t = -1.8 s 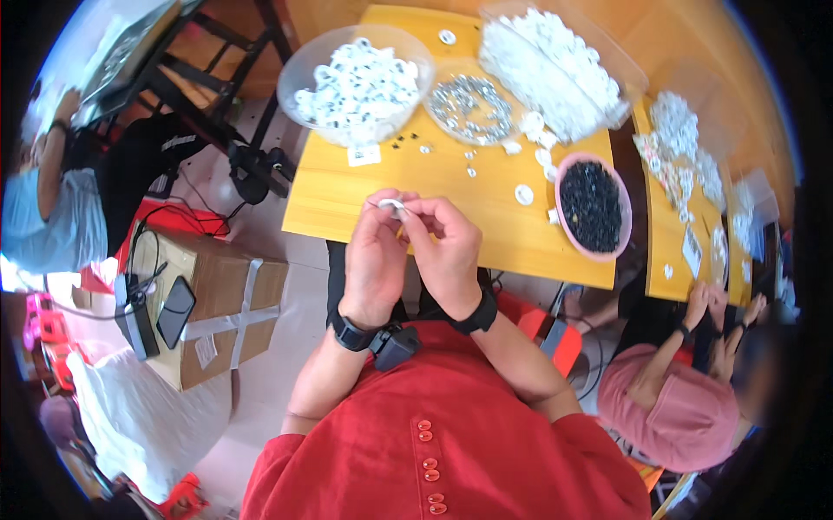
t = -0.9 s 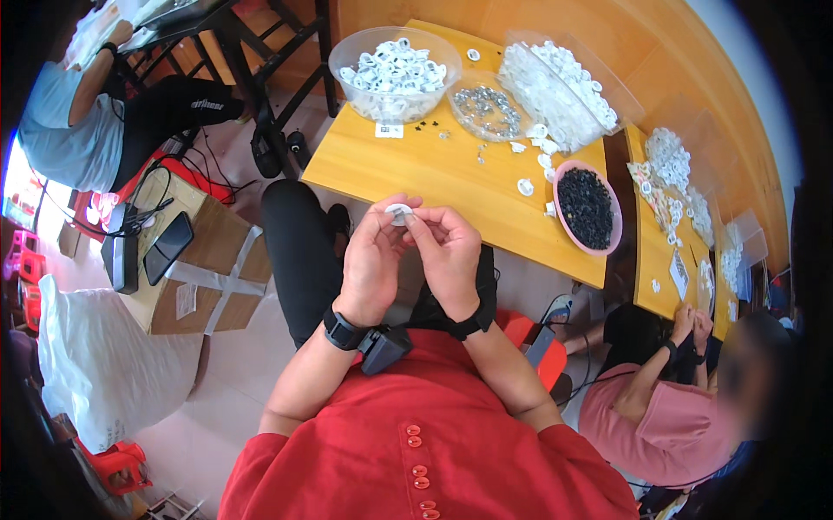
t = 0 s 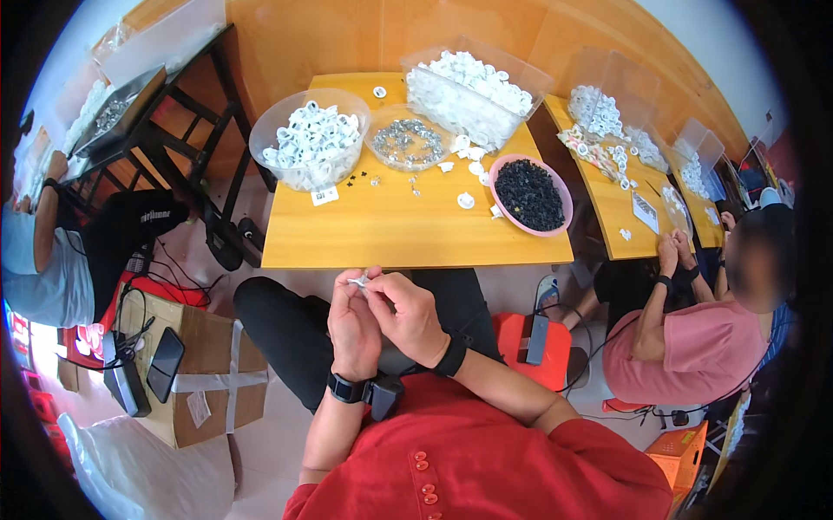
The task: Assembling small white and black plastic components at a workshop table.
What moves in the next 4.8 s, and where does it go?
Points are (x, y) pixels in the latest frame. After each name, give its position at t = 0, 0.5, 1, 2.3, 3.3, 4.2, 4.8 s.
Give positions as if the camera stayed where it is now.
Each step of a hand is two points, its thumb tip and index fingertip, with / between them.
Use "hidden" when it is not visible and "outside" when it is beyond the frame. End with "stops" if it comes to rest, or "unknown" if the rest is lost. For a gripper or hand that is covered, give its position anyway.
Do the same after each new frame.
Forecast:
round white plastic cap: (359, 281) (357, 281) (366, 208) (341, 221) (333, 234) (342, 278) (336, 276)
tiny black plastic piece: (350, 183) (350, 183) (350, 183) hidden (336, 217) (344, 241) (350, 259)
left hand: (349, 283)/(357, 272) (349, 282)/(358, 266) (359, 214)/(363, 197) (330, 212)/(342, 206) (330, 217)/(336, 220) (334, 259)/(340, 263) (343, 262)/(347, 267)
right hand: (371, 292)/(374, 286) (370, 285)/(370, 277) (382, 203)/(379, 208) (368, 211)/(375, 208) (350, 207)/(347, 208) (359, 260)/(359, 252) (362, 258)/(364, 257)

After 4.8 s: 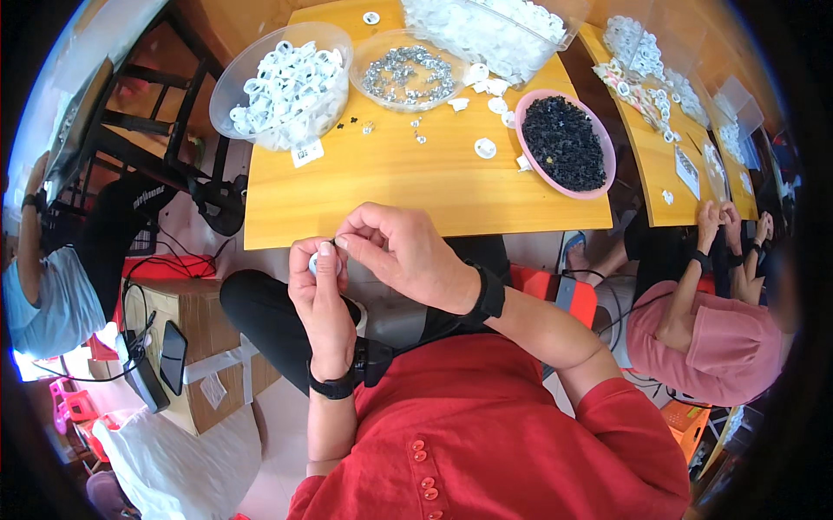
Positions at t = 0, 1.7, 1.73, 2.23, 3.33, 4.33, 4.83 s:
round white plastic cap: (319, 264) (335, 237) (335, 237) (328, 242) (332, 242) (343, 247) (364, 244)
left hand: (325, 245)/(332, 249) (324, 243)/(335, 216) (322, 245)/(332, 218) (329, 257)/(321, 232) (309, 248)/(324, 228) (322, 253)/(331, 237) (353, 251)/(358, 237)
right hand: (348, 240)/(351, 237) (350, 239)/(356, 232) (350, 240)/(355, 232) (342, 249)/(348, 239) (337, 244)/(337, 236) (346, 239)/(340, 242) (367, 248)/(366, 243)

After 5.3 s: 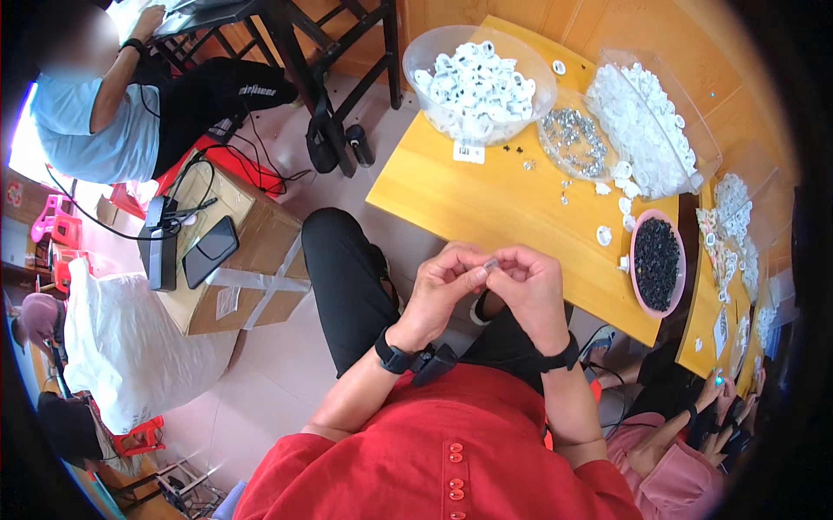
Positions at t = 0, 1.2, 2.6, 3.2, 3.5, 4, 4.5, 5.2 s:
round white plastic cap: (491, 264) (470, 253) (478, 262) (482, 252) (477, 232) (505, 265) hidden hidden
left hand: (485, 272)/(490, 262) (455, 248)/(465, 244) (464, 265)/(464, 254) (471, 257)/(474, 242) (461, 235)/(470, 228) (462, 218)/(467, 213) (468, 228)/(471, 225) (558, 391)/(556, 387)
right hand: (489, 267)/(487, 262) (480, 249)/(474, 251) (477, 268)/(486, 260) (493, 266)/(501, 257) (482, 255)/(491, 240) (518, 248)/(521, 243) (485, 272)/(485, 273) (266, 401)/(271, 391)

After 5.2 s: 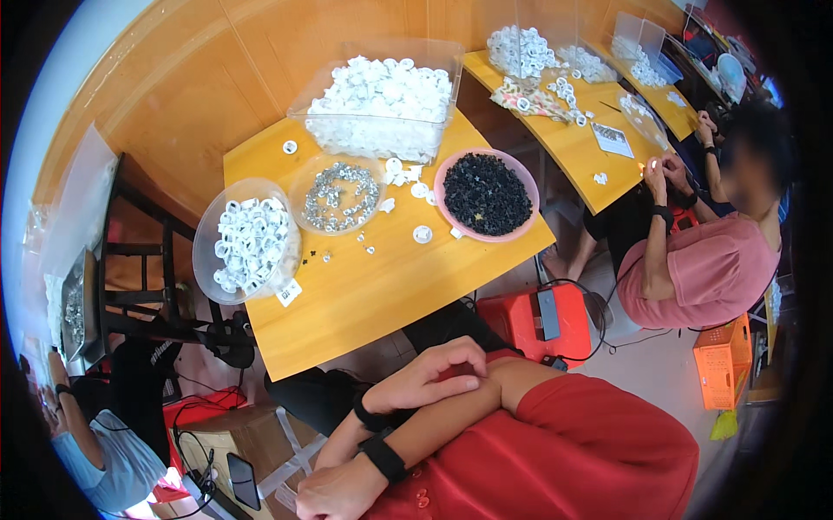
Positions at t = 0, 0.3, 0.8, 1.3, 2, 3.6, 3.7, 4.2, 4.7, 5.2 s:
round white plastic cap: hidden hidden hidden hidden hidden (380, 295) (376, 297) (349, 316) stops
left hand: (476, 388)/(478, 382) (482, 389)/(480, 380) (458, 402)/(451, 395) (367, 381)/(364, 376) (377, 324)/(376, 315) (373, 310)/(379, 300) (373, 312)/(376, 300) (338, 319)/(346, 301) (338, 322)/(338, 301) (328, 321)/(338, 302)
right hand: outside outside outside outside (397, 334)/(395, 335) (390, 299)/(388, 297) (387, 300)/(385, 299) (372, 305)/(368, 290) (354, 256)/(352, 251) (371, 261)/(374, 260)

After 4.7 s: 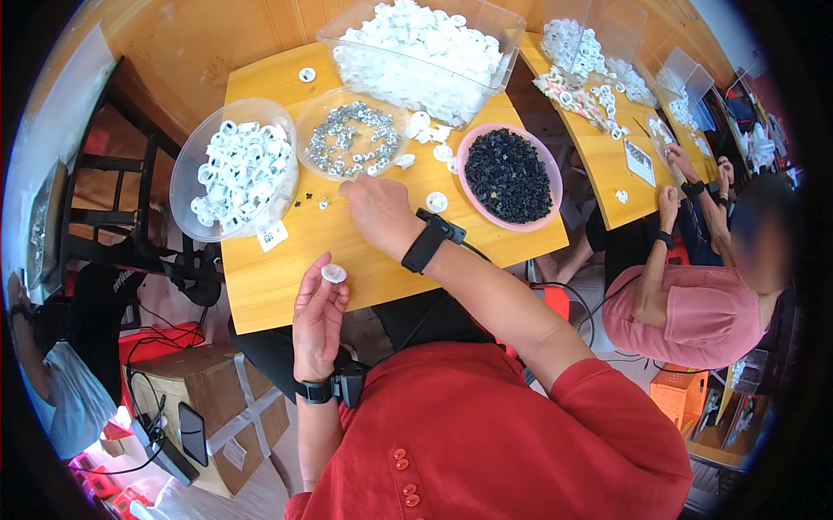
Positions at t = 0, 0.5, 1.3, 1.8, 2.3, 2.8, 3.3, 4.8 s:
round white plastic cap: (333, 273) (335, 274) (331, 301) (334, 301) (337, 303) (345, 261) (333, 248) (349, 268)
small silver metal component: hidden hidden (331, 273) (332, 270) (333, 267) hidden hidden (361, 253)
left hand: (324, 279)/(327, 254) (314, 277)/(328, 256) (318, 280)/(330, 276) (321, 279)/(331, 272) (329, 273)/(332, 267) (332, 259)/(343, 240) (318, 252)/(330, 232) (329, 269)/(345, 250)
right hand: (354, 207)/(354, 201) (374, 217)/(376, 216) (343, 272)/(342, 268) (346, 276)/(343, 270) (355, 271)/(354, 265) (405, 208)/(395, 208) (393, 196)/(384, 195) (380, 257)/(383, 254)

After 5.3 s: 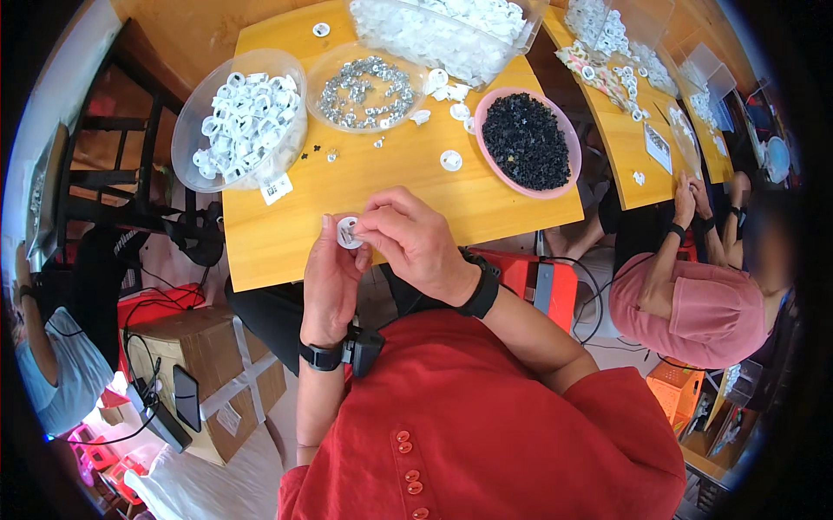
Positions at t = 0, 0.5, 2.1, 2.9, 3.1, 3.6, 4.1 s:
round white plastic cap: (349, 233) (338, 237) (304, 232) stops
small silver metal component: (351, 231) (343, 235) (309, 232) (310, 238) (310, 235) (312, 234) hidden
left hand: (323, 218)/(355, 218) (310, 223)/(345, 220) (292, 239)/(310, 221) (295, 239)/(313, 222) stops
right hand: (369, 235)/(368, 227) (358, 234)/(355, 228) (321, 236)/(323, 230) stops

